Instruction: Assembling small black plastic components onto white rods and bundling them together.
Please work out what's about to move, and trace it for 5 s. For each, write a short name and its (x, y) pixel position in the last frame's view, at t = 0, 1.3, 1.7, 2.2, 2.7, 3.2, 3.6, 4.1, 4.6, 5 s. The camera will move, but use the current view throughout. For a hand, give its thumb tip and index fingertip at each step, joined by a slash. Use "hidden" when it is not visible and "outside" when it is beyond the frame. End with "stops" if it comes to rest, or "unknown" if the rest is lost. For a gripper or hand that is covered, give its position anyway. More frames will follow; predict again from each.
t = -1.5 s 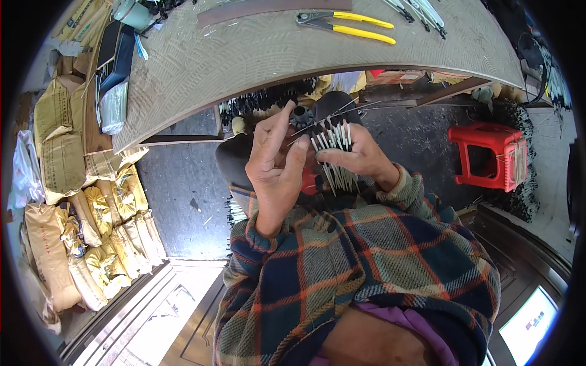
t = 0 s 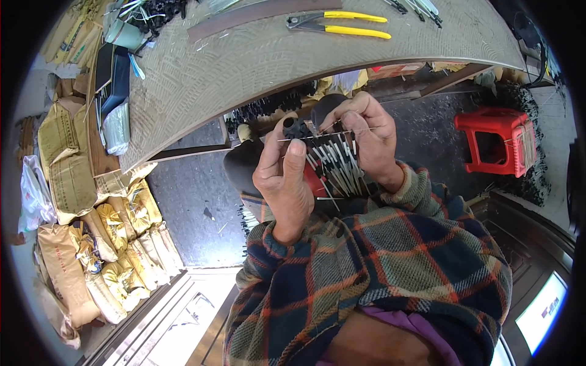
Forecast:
bundle of white rods with black plastic hub and fittings: (331, 160) (338, 170) (329, 171) (328, 176) (334, 173) (354, 178) (335, 152) (319, 145) (324, 151) (323, 156)
left hand: (298, 143)/(288, 120) (299, 174)/(304, 143) (289, 174)/(295, 148) (290, 179)/(302, 156) (303, 184)/(309, 158) (332, 197)/(335, 138) (318, 153)/(306, 124) (299, 145)/(289, 122) (306, 150)/(297, 126) (315, 158)/(305, 134)
right hand: (347, 117)/(341, 116) (329, 172)/(321, 154) (322, 174)/(318, 155) (327, 177)/(317, 167) (336, 187)/(326, 171) (356, 213)/(357, 186) (335, 165)/(344, 144) (317, 157)/(323, 140) (323, 162)/(319, 136) (324, 160)/(316, 136)

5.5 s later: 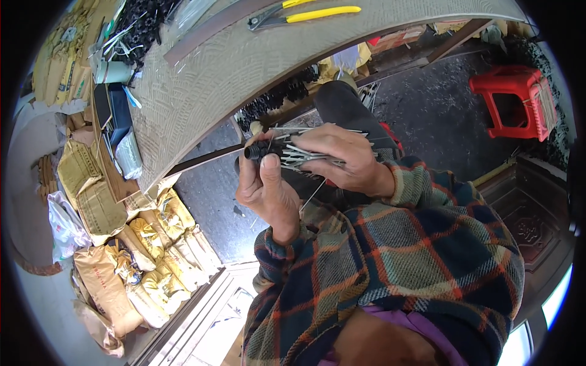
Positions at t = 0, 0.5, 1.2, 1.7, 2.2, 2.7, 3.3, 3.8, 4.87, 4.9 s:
bundle of white rods with black plastic hub and fittings: (293, 153) (294, 157) (296, 163) (301, 170) (315, 167) (343, 169) (333, 176) (246, 216) (246, 222) (247, 221)
yellow-handled cutting pliers: (299, 11) (299, 11) (299, 11) (299, 11) (299, 11) (299, 11) (299, 11) (291, 7) (246, 172) (241, 175)
left hand: (269, 155)/(261, 135) (269, 160)/(264, 138) (279, 171)/(273, 141) (273, 179)/(271, 148) (313, 157)/(297, 150) (384, 189)/(368, 180) (328, 184)/(308, 172) (247, 205)/(230, 202) (258, 211)/(232, 210) (259, 211)/(233, 210)
right hand: (306, 171)/(301, 139) (305, 148)/(290, 135) (312, 166)/(306, 156) (306, 159)/(309, 155) (377, 141)/(345, 130) (303, 122)/(304, 111) (329, 145)/(320, 155) (307, 13)/(311, 0) (267, 209)/(252, 192) (262, 212)/(249, 197)

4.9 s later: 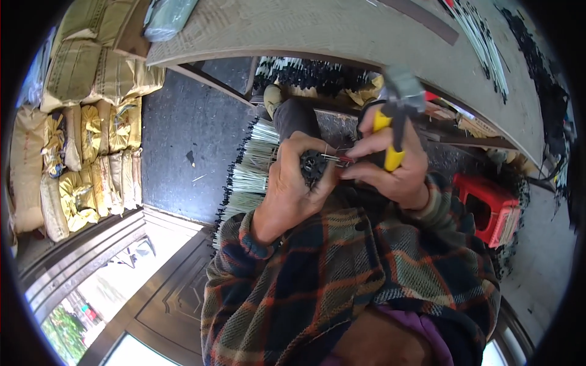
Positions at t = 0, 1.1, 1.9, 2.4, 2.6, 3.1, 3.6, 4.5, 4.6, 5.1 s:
bundle of white rods with black plastic hub and fittings: (316, 166) (320, 175) (312, 168) (312, 163) (307, 164) (320, 183) (310, 183) (313, 179) (311, 175) (314, 171)
yellow-handled cutting pliers: (396, 121) (377, 110) (385, 134) (389, 133) (380, 131) (401, 168) (385, 190) (388, 188) (386, 183) (381, 156)
left hand: (331, 163)/(319, 144) (334, 172)/(326, 157) (328, 168)/(318, 148) (326, 163)/(318, 144) (325, 164)/(315, 143) (348, 191)/(351, 153) (343, 219)/(346, 169) (339, 218)/(351, 160) (339, 218)/(346, 161) (352, 191)/(339, 144)
right hand: (351, 167)/(360, 144) (345, 166)/(348, 154) (389, 119)/(382, 101) (380, 94)/(388, 94) (381, 102)/(387, 104) (415, 192)/(415, 174) (418, 237)/(385, 187) (426, 195)/(390, 184) (419, 197)/(388, 170) (402, 156)/(392, 140)

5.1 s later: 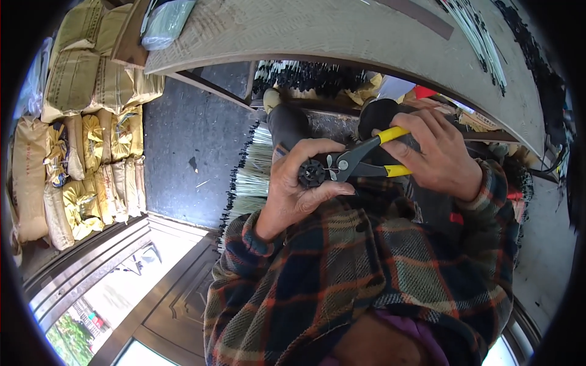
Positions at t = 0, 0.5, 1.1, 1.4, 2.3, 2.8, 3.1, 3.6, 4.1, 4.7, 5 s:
bundle of white rods with black plastic hub and fittings: (312, 173) (311, 167) (304, 173) (285, 184) (292, 190) (293, 194) (294, 195) (292, 185) (295, 176) (282, 182) (289, 184)
yellow-handled cutting pliers: (379, 155) (368, 147) (326, 136) (337, 153) (366, 173) (366, 191) (369, 194) (366, 174) (355, 165) (352, 166) (360, 171)
left hand: (352, 191)/(336, 145) (348, 180)/(328, 142) (332, 236)/(230, 144) (316, 176)/(304, 161) (323, 192)/(304, 173) (328, 226)/(322, 172) (331, 225)/(329, 177) (331, 216)/(320, 164) (333, 194)/(311, 155) (320, 200)/(302, 164) (323, 205)/(306, 169)
right hand: (402, 154)/(390, 138) (382, 151)/(383, 140) (311, 166)/(312, 155) (337, 163)/(332, 149) (385, 177)/(395, 156) (390, 213)/(375, 172) (413, 214)/(379, 193) (400, 195)/(375, 164) (368, 179)/(366, 160) (375, 183)/(374, 158) (381, 182)/(377, 159)

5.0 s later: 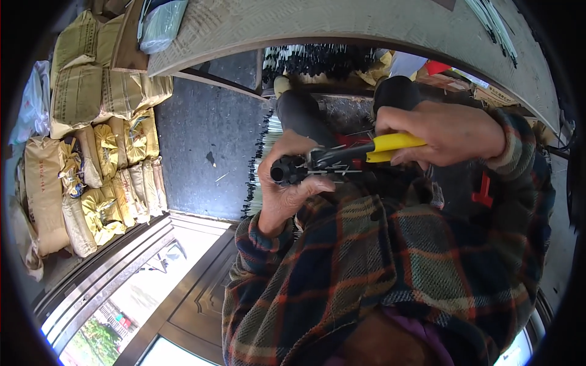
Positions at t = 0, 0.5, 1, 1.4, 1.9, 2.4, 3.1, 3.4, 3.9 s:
bundle of white rods with black plastic hub and fittings: (300, 170) (293, 168) (300, 165) (314, 163) (243, 159) (290, 176) (318, 173) (306, 176) (306, 166)
yellow-handled cutting pliers: (371, 151) (364, 149) (378, 132) (390, 133) (389, 2) (387, 10) stops
left hand: (337, 190)/(316, 153) (332, 187)/(309, 152) (306, 184)/(297, 132) (334, 190)/(322, 137) (139, 198)/(146, 154) (254, 166)/(265, 152) (300, 166)/(313, 162) (283, 179)/(264, 138) (305, 167)/(293, 154)
right hand: (395, 162)/(389, 138) (383, 166)/(376, 141) (402, 148)/(392, 126) (425, 147)/(414, 122) (400, 23)/outside (289, 183)/(268, 159) (320, 176)/(315, 164) (316, 164)/(317, 159) (309, 166)/(302, 149)

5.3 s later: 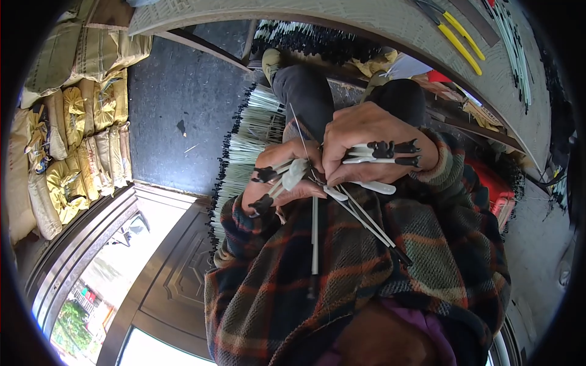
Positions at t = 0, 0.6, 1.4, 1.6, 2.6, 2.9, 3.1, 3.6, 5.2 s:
bundle of white rods with black plastic hub and fittings: (322, 176) (323, 188) (334, 168) (326, 158) (322, 169) (327, 172) (324, 170) (322, 168) (335, 159)
left hand: (326, 195)/(318, 168) (316, 187)/(316, 175) (311, 177)/(312, 164) (311, 164)/(313, 150) (314, 180)/(316, 162) (323, 176)/(326, 164) (323, 180)/(323, 169) (319, 189)/(321, 174) (332, 145)/(329, 133)
right hand: (338, 185)/(333, 169) (357, 216)/(342, 200) (362, 133)/(339, 80) (364, 92)/(377, 32) (330, 157)/(315, 142) (350, 168)/(348, 166) (339, 154)/(339, 146) (346, 175)/(345, 162) (333, 164)/(337, 155)

